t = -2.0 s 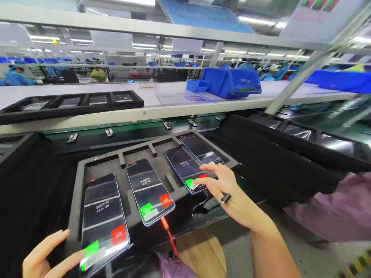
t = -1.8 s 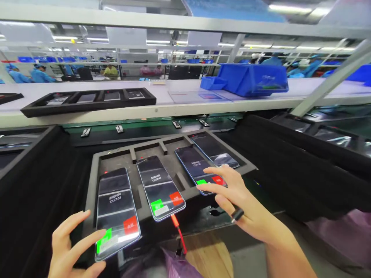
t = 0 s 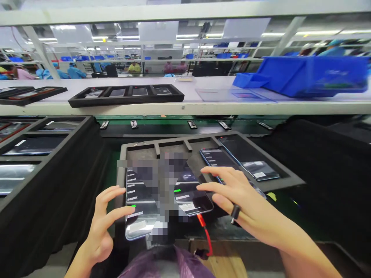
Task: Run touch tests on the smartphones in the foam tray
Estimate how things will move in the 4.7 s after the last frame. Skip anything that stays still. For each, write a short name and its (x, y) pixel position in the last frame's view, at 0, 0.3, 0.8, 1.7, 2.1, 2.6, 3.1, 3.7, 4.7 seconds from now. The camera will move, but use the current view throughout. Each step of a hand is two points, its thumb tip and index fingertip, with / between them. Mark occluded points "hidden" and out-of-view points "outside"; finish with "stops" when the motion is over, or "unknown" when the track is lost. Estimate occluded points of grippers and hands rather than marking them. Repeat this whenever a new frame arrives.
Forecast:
small black USB-C adapter: (235, 213) (269, 200) (253, 234) (288, 216) (280, 211) (227, 228) (260, 179) (261, 171) (233, 193)
left hand: (104, 248)/(131, 212) (110, 241)/(131, 210) (121, 248)/(135, 213) (128, 233)/(128, 213) (108, 237)/(126, 199) (111, 231)/(131, 200) (113, 209)/(133, 185) (106, 219)/(131, 190) (115, 173)/(119, 162)
right hand: (212, 196)/(198, 193) (249, 182)/(233, 187) (229, 205)/(212, 197) (257, 191)/(238, 190) (249, 188)/(229, 192) (201, 209)/(185, 193) (241, 164)/(226, 169) (241, 161)/(227, 164) (211, 183)/(197, 180)

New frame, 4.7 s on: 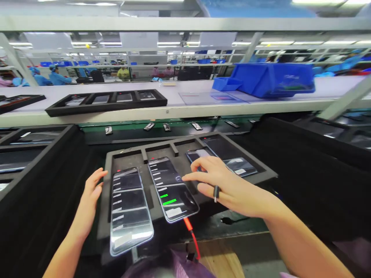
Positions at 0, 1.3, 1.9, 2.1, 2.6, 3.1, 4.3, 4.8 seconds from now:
small black USB-C adapter: (216, 193) (197, 192) (184, 182) (201, 187) (218, 243) (227, 246) (272, 221) (260, 217)
left hand: (102, 183)/(107, 170) (111, 185)/(103, 165) (111, 185)/(104, 167) (103, 207)/(105, 189) (125, 248)/(133, 228) (129, 262)/(140, 235) (112, 275)/(136, 228) (107, 239)/(130, 198)
right hand: (195, 185)/(183, 183) (177, 188)/(170, 193) (172, 178)/(166, 174) (184, 180)/(176, 172) (203, 216)/(194, 218) (207, 216)/(195, 211) (248, 192)/(229, 190) (237, 191)/(220, 189)

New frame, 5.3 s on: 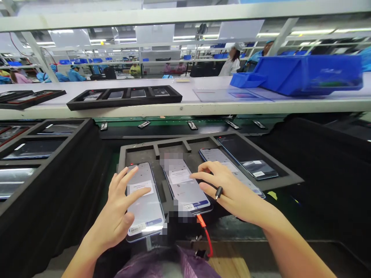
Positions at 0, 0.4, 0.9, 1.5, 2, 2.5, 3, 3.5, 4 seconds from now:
small black USB-C adapter: (219, 192) (218, 192) (299, 175) (293, 205) (231, 202) (202, 178) (189, 163) (193, 165) (193, 167)
left hand: (132, 217)/(151, 192) (135, 218)/(153, 193) (116, 226)/(147, 188) (111, 224)/(143, 194) (112, 204)/(136, 188) (112, 190)/(123, 172) (114, 190)/(131, 179) (111, 192)/(133, 188) (109, 189)/(131, 181)
right hand: (199, 184)/(190, 182) (200, 184)/(189, 180) (276, 160)/(243, 171) (261, 183)/(225, 179) (214, 189)/(188, 181) (187, 169)/(180, 173) (175, 156)/(166, 162) (178, 157)/(173, 173) (180, 159)/(174, 170)

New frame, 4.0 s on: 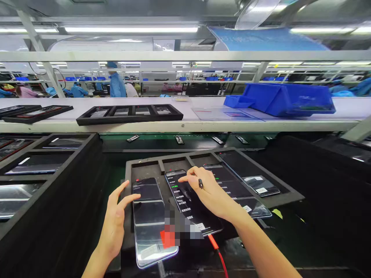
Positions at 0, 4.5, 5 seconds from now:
blue-edged smartphone: (191, 202) (191, 202) (191, 193)
left hand: (120, 207)/(139, 197) (192, 217)/(190, 201) (185, 212)/(190, 195)

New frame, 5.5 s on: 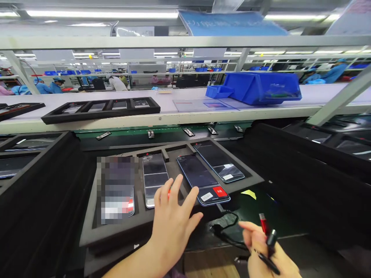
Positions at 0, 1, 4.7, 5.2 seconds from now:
blue-edged smartphone: (202, 179) (203, 178) (163, 163) hidden
red USB cable: hidden (243, 249) (214, 196) (214, 196)
left hand: (194, 206)/(194, 189) (204, 197)/(207, 180) unknown

